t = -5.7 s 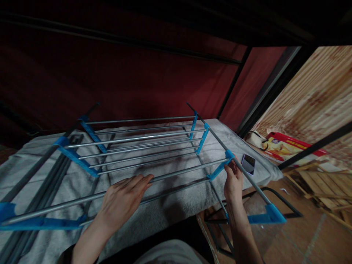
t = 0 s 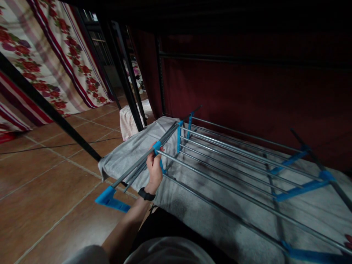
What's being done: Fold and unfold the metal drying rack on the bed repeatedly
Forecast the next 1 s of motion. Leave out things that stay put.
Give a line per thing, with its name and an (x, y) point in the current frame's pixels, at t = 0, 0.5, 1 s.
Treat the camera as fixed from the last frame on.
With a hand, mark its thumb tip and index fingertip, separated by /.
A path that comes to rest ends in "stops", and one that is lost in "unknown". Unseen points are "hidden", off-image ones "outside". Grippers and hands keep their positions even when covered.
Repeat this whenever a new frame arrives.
metal rack with blue plastic brackets: (223, 165) (226, 165) (231, 158)
grey metal rod: (228, 188) (230, 186) (234, 171)
left hand: (160, 153)/(160, 146) (161, 147)/(161, 144) (170, 140)/(169, 139)

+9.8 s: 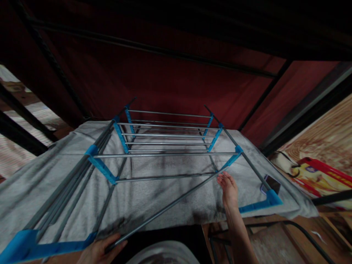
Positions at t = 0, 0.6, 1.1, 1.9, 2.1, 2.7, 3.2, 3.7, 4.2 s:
grey metal rod: (171, 205) (174, 198) (175, 194) (171, 191) (172, 190) (176, 179) (177, 173) (179, 168) (176, 167)
right hand: (224, 176)/(224, 174) (222, 172)/(222, 170) (221, 172)/(221, 169) (176, 195)/(166, 188) (155, 206)/(142, 201) (154, 186)/(140, 185) (154, 180)/(145, 177) (152, 175)/(146, 171) (147, 174)/(144, 168)

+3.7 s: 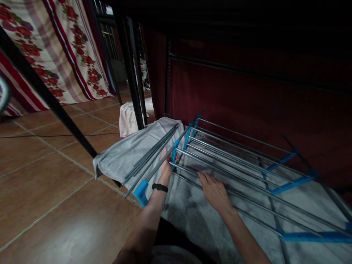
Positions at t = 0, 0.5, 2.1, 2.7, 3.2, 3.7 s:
grey metal rod: (234, 192) (234, 190) (232, 187) (233, 189) (232, 189) (226, 183)
right hand: (204, 182)/(199, 174) (201, 178)/(199, 172) (186, 166)/(179, 158) (185, 168)/(180, 160) (185, 166)/(180, 160) (247, 211)/(240, 199)

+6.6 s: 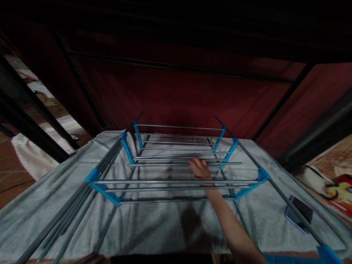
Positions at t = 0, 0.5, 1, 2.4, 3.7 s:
grey metal rod: (184, 164) (179, 161) (156, 156) (174, 149) (177, 148)
right hand: (191, 166)/(187, 164) (188, 167)/(184, 164) (201, 179)/(196, 169) (236, 144)/(235, 142) unknown

